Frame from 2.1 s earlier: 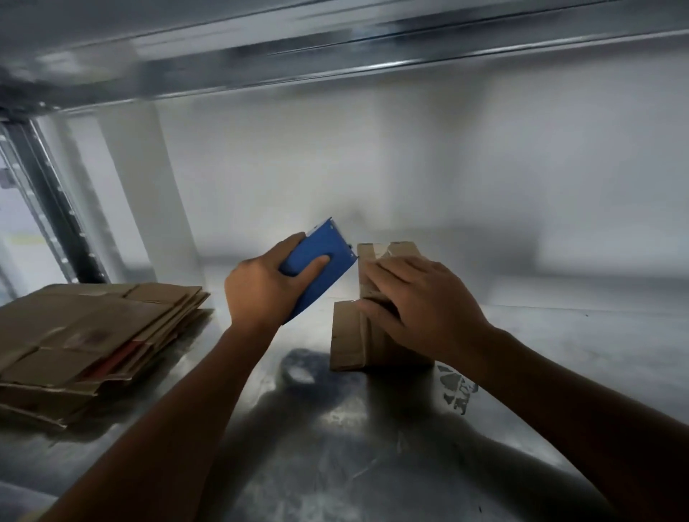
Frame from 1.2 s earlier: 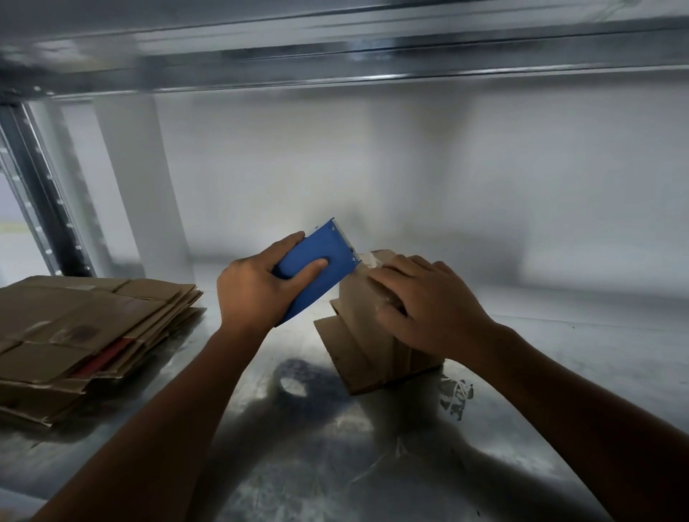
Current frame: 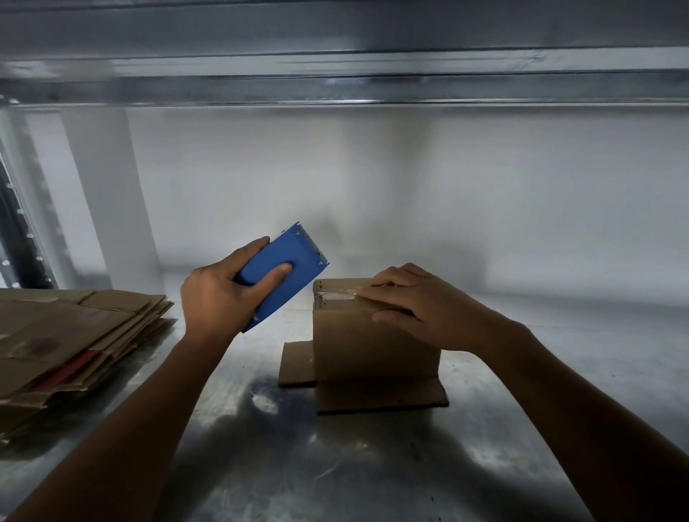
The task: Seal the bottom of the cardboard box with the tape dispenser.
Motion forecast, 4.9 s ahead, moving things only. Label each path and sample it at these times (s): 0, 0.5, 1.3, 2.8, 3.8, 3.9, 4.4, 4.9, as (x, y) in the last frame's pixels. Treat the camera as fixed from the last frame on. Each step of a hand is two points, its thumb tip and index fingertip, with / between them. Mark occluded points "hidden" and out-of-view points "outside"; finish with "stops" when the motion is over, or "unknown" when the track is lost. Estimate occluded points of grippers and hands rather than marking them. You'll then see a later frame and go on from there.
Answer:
blue tape dispenser: (276, 276) (283, 282) (280, 281) (314, 294) (235, 267) (234, 275) (218, 313) (223, 326)
left hand: (281, 262)/(259, 236) (290, 268)/(270, 242) (286, 267)/(266, 241) (322, 299)/(297, 243) (248, 275)/(254, 226) (251, 277)/(265, 240) (242, 308)/(253, 276) (254, 317)/(263, 283)
right hand: (374, 308)/(358, 289) (356, 314)/(356, 301) (336, 335)/(350, 310) (373, 278)/(362, 270) (433, 261)/(436, 276) (430, 271)/(429, 286) (417, 297)/(414, 317) (405, 308)/(406, 331)

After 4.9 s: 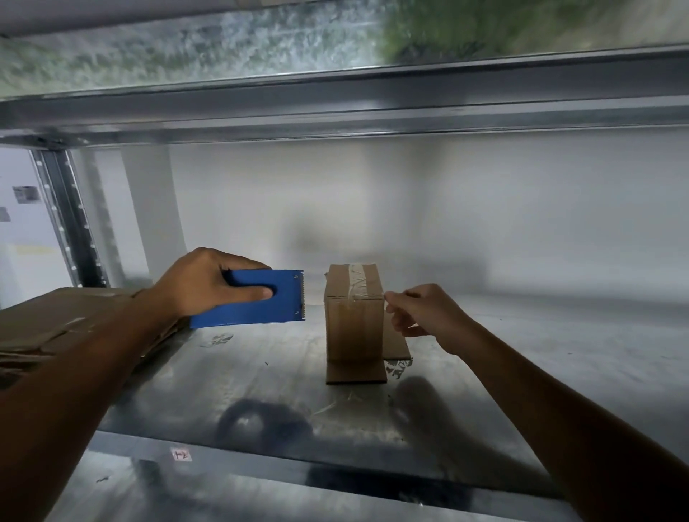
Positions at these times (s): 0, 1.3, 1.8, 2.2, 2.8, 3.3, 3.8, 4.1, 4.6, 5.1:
blue tape dispenser: (248, 298) (251, 292) (254, 296) (258, 301) (280, 297) (242, 308) (223, 330) (225, 339) (216, 351) (216, 351)
small narrow cardboard box: (355, 319) (355, 319) (353, 317) (351, 317) (354, 313) (354, 319) (348, 322) (339, 331) (336, 328) (337, 321)
left hand: (269, 291)/(276, 270) (273, 282)/(278, 262) (272, 292)/(278, 268) (281, 295)/(288, 275) (300, 286)/(282, 276) (261, 295)/(236, 288) (244, 313)/(215, 311) (237, 324)/(222, 314) (285, 285)/(279, 266) (323, 276)/(326, 264)
right hand: (387, 293)/(388, 312) (334, 294)/(348, 250) (350, 292)/(345, 279) (349, 294)/(336, 276) (347, 299)/(337, 284) (350, 296)/(338, 281) (357, 292)/(345, 292) (353, 293)/(335, 296) (350, 300)/(341, 282) (364, 294)/(350, 274)

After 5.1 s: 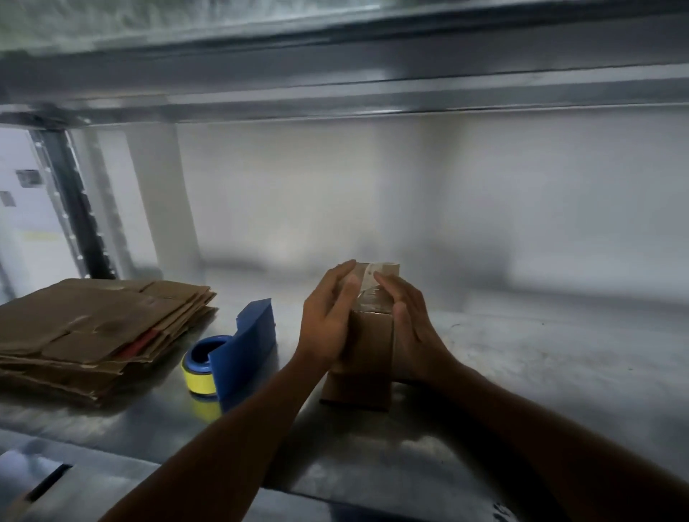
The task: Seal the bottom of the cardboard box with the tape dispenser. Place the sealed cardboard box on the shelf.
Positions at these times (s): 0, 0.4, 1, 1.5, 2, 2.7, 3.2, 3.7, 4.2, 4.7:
small narrow cardboard box: (366, 332) (364, 329) (363, 327) (370, 297) (397, 300) (388, 286) (399, 298) (400, 293) (407, 301) (408, 298)
left hand: (350, 279)/(352, 264) (355, 284)/(353, 265) (399, 319)/(369, 289) (315, 285)/(333, 293) (343, 284)/(360, 303) (351, 270)/(348, 239) (376, 308)/(358, 254) (371, 309)/(355, 258) (372, 315)/(361, 262) (377, 309)/(363, 261)
right hand: (397, 300)/(381, 277) (397, 299)/(390, 275) (432, 286)/(434, 264) (424, 275)/(438, 249) (441, 285)/(436, 280) (443, 283)/(432, 258) (448, 282)/(438, 273) (443, 285)/(456, 237) (447, 284)/(462, 239) (442, 279)/(467, 233)

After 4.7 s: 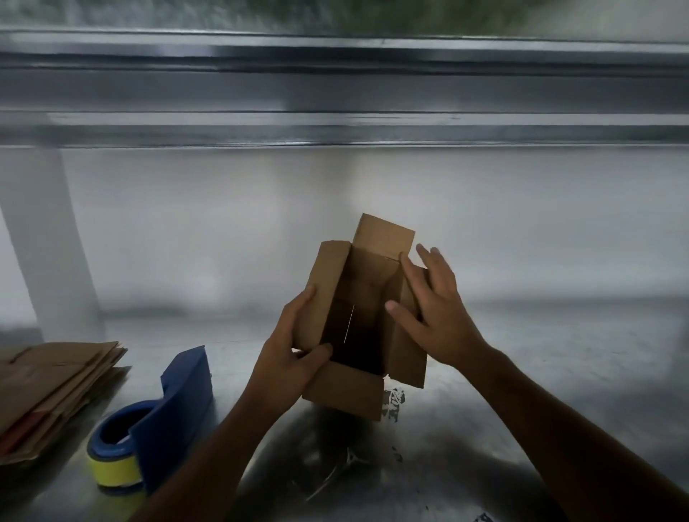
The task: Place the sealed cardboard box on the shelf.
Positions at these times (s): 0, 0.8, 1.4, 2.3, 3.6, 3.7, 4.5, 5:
small narrow cardboard box: (361, 323) (394, 325) (641, 359) outside outside outside outside outside
left hand: (328, 339)/(310, 290) (371, 347)/(344, 326) (608, 343)/(581, 322) outside outside outside outside outside
right hand: (389, 300)/(405, 254) (452, 361)/(439, 349) outside outside outside outside outside outside

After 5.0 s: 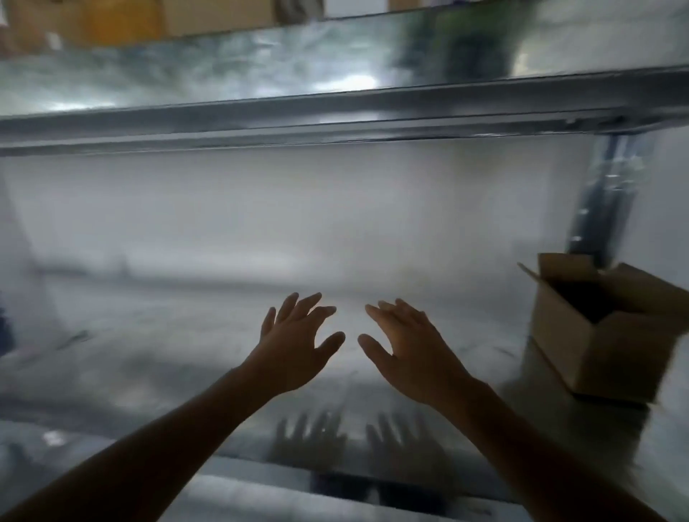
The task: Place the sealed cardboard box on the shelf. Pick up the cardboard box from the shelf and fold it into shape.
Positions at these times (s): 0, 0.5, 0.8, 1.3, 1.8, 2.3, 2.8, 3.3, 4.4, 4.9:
wide cardboard box with torn white label: hidden outside outside outside outside outside outside outside outside (26, 275)
left hand: (339, 331)/(333, 303) outside outside outside outside outside outside outside outside outside
right hand: (363, 332)/(366, 301) outside outside outside outside outside outside outside outside (9, 239)/(61, 221)

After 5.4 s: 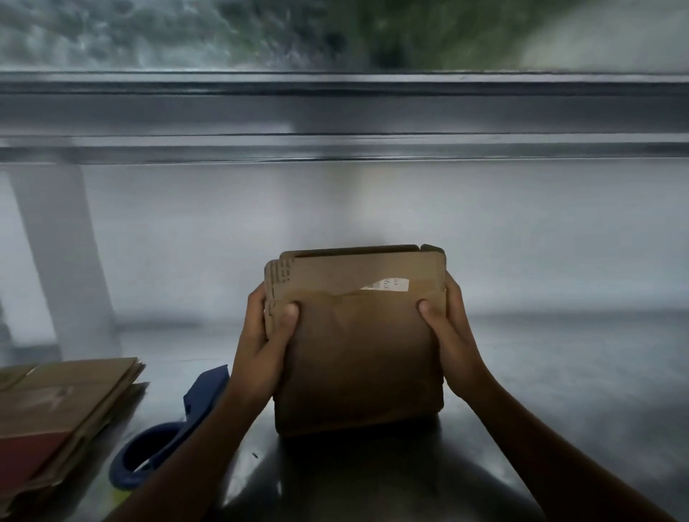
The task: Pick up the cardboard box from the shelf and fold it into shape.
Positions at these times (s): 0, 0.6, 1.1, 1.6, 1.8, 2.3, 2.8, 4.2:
wide cardboard box with torn white label: (356, 341) (366, 347) (364, 348) (365, 351) (365, 349) (366, 352) (369, 355) (379, 391)
left hand: (289, 304)/(280, 278) (284, 293)/(301, 289) (285, 301)/(296, 295) (288, 303)/(283, 262) (288, 302)/(283, 259) (288, 305)/(292, 269) (295, 303)/(302, 294) (297, 341)/(314, 333)
right hand: (424, 300)/(431, 266) (440, 300)/(437, 278) (437, 299)/(441, 266) (438, 302)/(453, 257) (439, 302)/(452, 258) (442, 303)/(455, 258) (446, 297)/(429, 289) (450, 335)/(425, 333)

